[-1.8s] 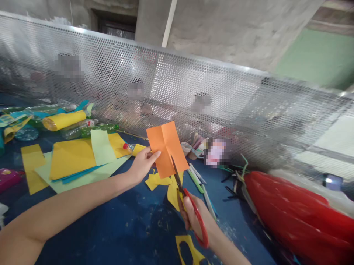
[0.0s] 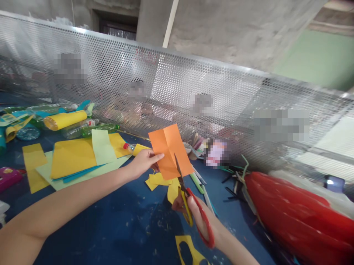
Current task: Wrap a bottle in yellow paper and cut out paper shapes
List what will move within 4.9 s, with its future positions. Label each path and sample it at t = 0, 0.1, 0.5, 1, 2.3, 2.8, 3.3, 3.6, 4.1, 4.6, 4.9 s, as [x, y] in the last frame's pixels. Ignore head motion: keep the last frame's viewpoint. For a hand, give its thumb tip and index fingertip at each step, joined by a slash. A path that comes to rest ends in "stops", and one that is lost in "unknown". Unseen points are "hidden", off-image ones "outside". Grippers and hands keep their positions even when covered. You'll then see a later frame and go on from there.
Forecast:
orange paper: [170, 151] [172, 152] [174, 161] [176, 167] [174, 167] [167, 173] [164, 175] [162, 173] [165, 177] [165, 182] [165, 185]
red and yellow scissors: hidden [184, 191] [184, 190] [187, 191] [185, 192] [183, 196] [182, 197] [179, 196] [181, 198] [181, 201] [181, 203]
left hand: [167, 155]/[165, 161] [168, 156]/[166, 162] [171, 163]/[170, 167] [170, 162]/[172, 164] [170, 162]/[171, 161] [164, 153]/[165, 153] [164, 157]/[166, 153] [163, 158]/[164, 151] [160, 161]/[168, 153] [154, 165]/[168, 157] [153, 173]/[171, 157]

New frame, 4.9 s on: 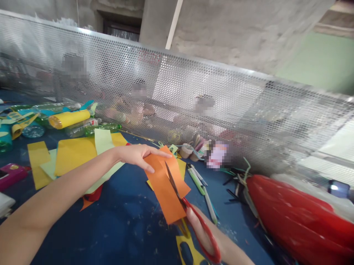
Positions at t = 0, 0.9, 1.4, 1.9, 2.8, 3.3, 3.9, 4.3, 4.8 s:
orange paper: [167, 185] [161, 194] [159, 192] [159, 192] [158, 197] [160, 205] [162, 208] [158, 204] [132, 203]
red and yellow scissors: [183, 203] [177, 207] [173, 207] [174, 207] [173, 207] [173, 208] [174, 207] [173, 207] [199, 201]
left hand: [155, 173]/[173, 158] [149, 179]/[173, 162] [148, 180]/[172, 162] [148, 180]/[172, 161] [148, 180]/[171, 164] [152, 189]/[176, 171] [152, 189]/[177, 170] [149, 189]/[175, 168] [135, 180]/[148, 179]
right hand: [183, 205]/[175, 221] [184, 218]/[176, 230] [182, 220]/[175, 233] [180, 218]/[178, 234] [179, 222]/[171, 225] [179, 223]/[165, 221] [177, 219]/[172, 228] [174, 215]/[178, 230] [196, 207]/[201, 215]

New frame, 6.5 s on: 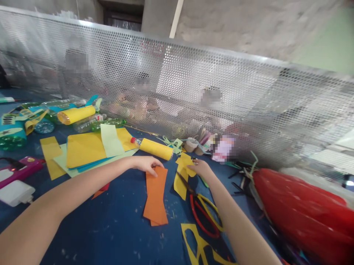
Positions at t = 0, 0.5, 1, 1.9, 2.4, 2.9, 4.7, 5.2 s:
orange paper: [156, 196] [156, 197] [157, 196] [157, 196] [161, 193] [172, 185] [167, 180] [167, 180]
large yellow paper sheet: [86, 149] [86, 149] [86, 149] [86, 149] [86, 149] [86, 149] hidden [90, 117]
long yellow paper strip: [181, 180] [181, 180] [181, 173] [191, 162] [195, 158] stops
pale green paper strip: [111, 140] [111, 140] [111, 140] [111, 140] [111, 140] [111, 140] [123, 146] [109, 150]
left hand: [157, 179]/[165, 173] [157, 178]/[164, 174] [157, 178]/[166, 171] [157, 178]/[166, 171] [159, 175]/[166, 168] [142, 161]/[140, 160] unknown
right hand: [187, 166]/[189, 164] [183, 166]/[185, 163] [183, 165]/[184, 158] unknown

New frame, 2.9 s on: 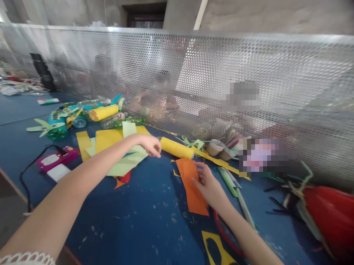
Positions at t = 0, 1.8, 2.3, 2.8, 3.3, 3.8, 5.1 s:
orange paper: [191, 187] [187, 181] [187, 181] [179, 166] [189, 176] [208, 168] [230, 184]
large yellow paper sheet: [110, 138] hidden [115, 114] [140, 147] [150, 180] [153, 185] [177, 194]
pale green paper strip: [129, 130] [142, 143] [129, 145] [127, 143] stops
right hand: [193, 177]/[192, 165] [138, 158]/[141, 152] [124, 162]/[125, 155] [171, 176]/[171, 172] [193, 184]/[186, 172] [219, 173]/[214, 173] [197, 252]/[192, 229]

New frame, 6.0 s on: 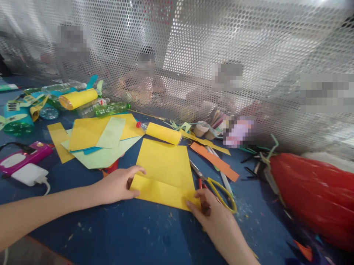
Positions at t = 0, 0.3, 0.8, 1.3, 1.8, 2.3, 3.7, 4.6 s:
left hand: [140, 193]/[145, 173] [139, 196]/[148, 191] [138, 197]/[145, 198] [138, 198]/[145, 202] [137, 197]/[143, 201] [150, 232]/[162, 207] [146, 234]/[147, 209] [142, 211]/[128, 216]
right hand: [189, 201]/[195, 199] [189, 202]/[193, 203] [194, 205]/[192, 205] [194, 207]/[192, 207] [196, 209]/[192, 207] [195, 208]/[191, 208] [196, 224]/[187, 216] [200, 214]/[195, 218]

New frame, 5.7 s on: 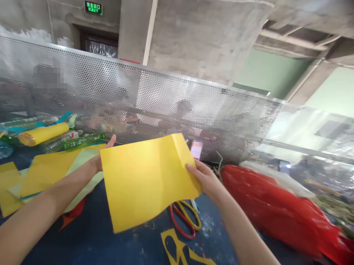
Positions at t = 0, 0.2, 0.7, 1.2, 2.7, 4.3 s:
red and yellow scissors: [178, 209] [178, 209] [178, 209] [178, 209] [178, 209] [187, 169]
large yellow paper sheet: [148, 179] [159, 177] [150, 173] [152, 159] [150, 164] [119, 138]
right hand: [186, 165]/[183, 162] [176, 169]/[175, 165] [180, 170]/[180, 172] [178, 170]/[178, 171] [178, 170]/[180, 168] [178, 177]/[177, 182]

